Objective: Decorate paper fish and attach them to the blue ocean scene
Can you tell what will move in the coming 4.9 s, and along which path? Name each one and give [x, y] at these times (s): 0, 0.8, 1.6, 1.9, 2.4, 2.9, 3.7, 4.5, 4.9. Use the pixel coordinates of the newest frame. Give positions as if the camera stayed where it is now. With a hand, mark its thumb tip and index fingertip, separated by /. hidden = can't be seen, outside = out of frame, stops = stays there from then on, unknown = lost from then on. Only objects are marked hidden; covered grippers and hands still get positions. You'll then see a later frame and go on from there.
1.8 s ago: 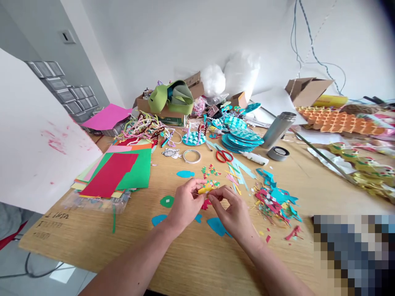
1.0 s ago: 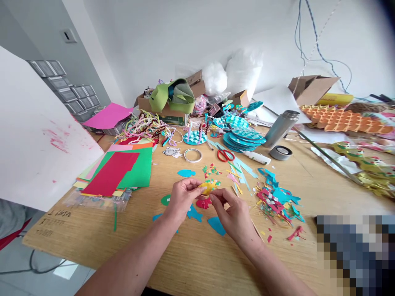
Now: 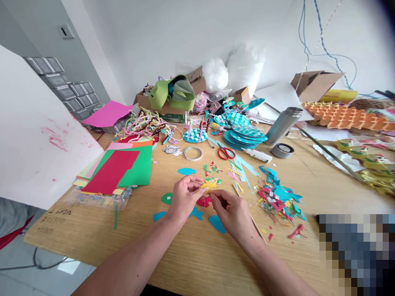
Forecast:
left hand: [209, 188]/[203, 182] [211, 189]/[203, 184] [210, 193]/[212, 183] [211, 192]/[212, 184] [210, 193]/[212, 185] [215, 193]/[211, 184] [210, 189]/[209, 182] stops

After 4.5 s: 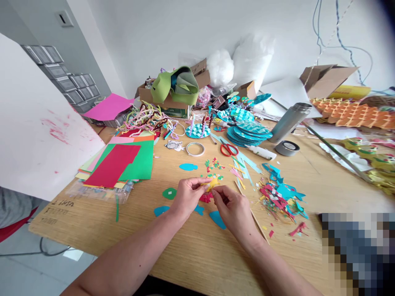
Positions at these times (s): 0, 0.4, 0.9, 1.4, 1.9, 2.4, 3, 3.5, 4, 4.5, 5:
yellow paper fish: [212, 184] [211, 184] [211, 185] [209, 185] [209, 186] [209, 186] [208, 186] [208, 184] [187, 177] [184, 180] [185, 180]
left hand: [213, 185]/[213, 179] [212, 185]/[212, 179] [213, 185]/[213, 180] [216, 189]/[213, 180] [217, 190]/[213, 181] [216, 191]/[213, 182] [218, 191]/[213, 181] [212, 189]/[211, 178] [182, 176]/[187, 169] [176, 177]/[182, 169] [176, 178]/[183, 168]

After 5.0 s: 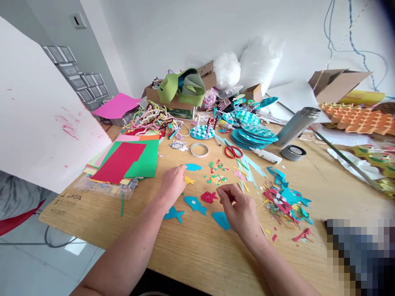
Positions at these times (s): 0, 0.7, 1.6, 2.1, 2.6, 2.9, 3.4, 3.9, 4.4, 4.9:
green paper fish: [175, 191] [175, 191] [175, 191] [175, 191] [175, 191] [175, 191] [175, 191] [166, 197] [198, 185] [210, 185]
left hand: [180, 177]/[187, 168] [209, 181]/[209, 181] [215, 187]/[213, 191] [207, 178]/[210, 177] [186, 163]/[186, 160] [180, 174]/[181, 174] [171, 193]/[173, 189] [171, 193]/[173, 189] [203, 183]/[198, 177] [208, 189]/[208, 181]
right hand: [219, 190]/[218, 196] [217, 189]/[217, 196] [220, 190]/[214, 189] [255, 180]/[252, 183] unknown

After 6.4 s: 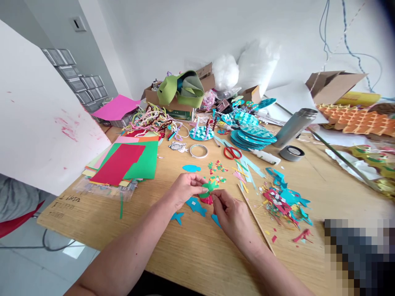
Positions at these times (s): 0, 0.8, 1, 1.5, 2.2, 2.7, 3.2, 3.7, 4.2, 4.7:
green paper fish: [209, 188] [204, 193] [204, 193] stops
left hand: [211, 191]/[207, 184] [212, 187]/[207, 189] [212, 188]/[206, 189] [211, 189]/[206, 191] stops

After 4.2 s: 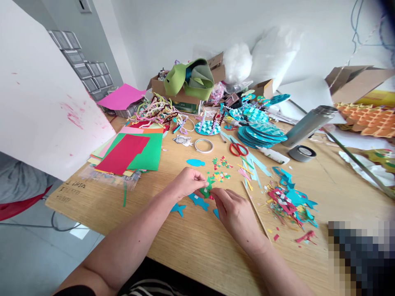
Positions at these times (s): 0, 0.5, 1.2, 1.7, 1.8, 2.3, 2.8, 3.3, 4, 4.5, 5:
green paper fish: [207, 190] [207, 190] [208, 189] [209, 188] [209, 188] [209, 189] [209, 188] [209, 189] [209, 191] [208, 181] [208, 182]
left hand: [211, 186]/[209, 188] [212, 186]/[209, 188] [215, 185]/[210, 188] [208, 190]/[211, 185] [208, 190]/[212, 185] [208, 190]/[212, 185] [208, 189]/[212, 186] [208, 189]/[212, 186] [207, 190]/[212, 188] [210, 184]/[205, 177] [214, 186]/[208, 174]
right hand: [215, 195]/[210, 197] [217, 196]/[211, 198] [217, 195]/[212, 197] [218, 196]/[212, 198] [218, 196]/[213, 198] [218, 196]/[213, 198] [218, 193]/[212, 196] [218, 194]/[212, 196] [218, 193]/[215, 197] [220, 189]/[217, 192] [216, 190]/[213, 194]

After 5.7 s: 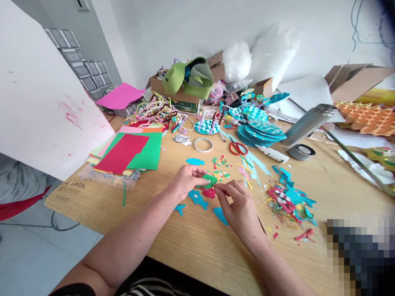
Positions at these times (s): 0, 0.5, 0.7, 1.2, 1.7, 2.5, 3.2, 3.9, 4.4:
left hand: [216, 183]/[208, 176] [217, 185]/[209, 178] [217, 184]/[208, 178] [218, 185]/[209, 178] [218, 185]/[209, 178] [217, 186]/[209, 178] [217, 186]/[217, 176] [219, 190]/[216, 180] [216, 190]/[216, 180]

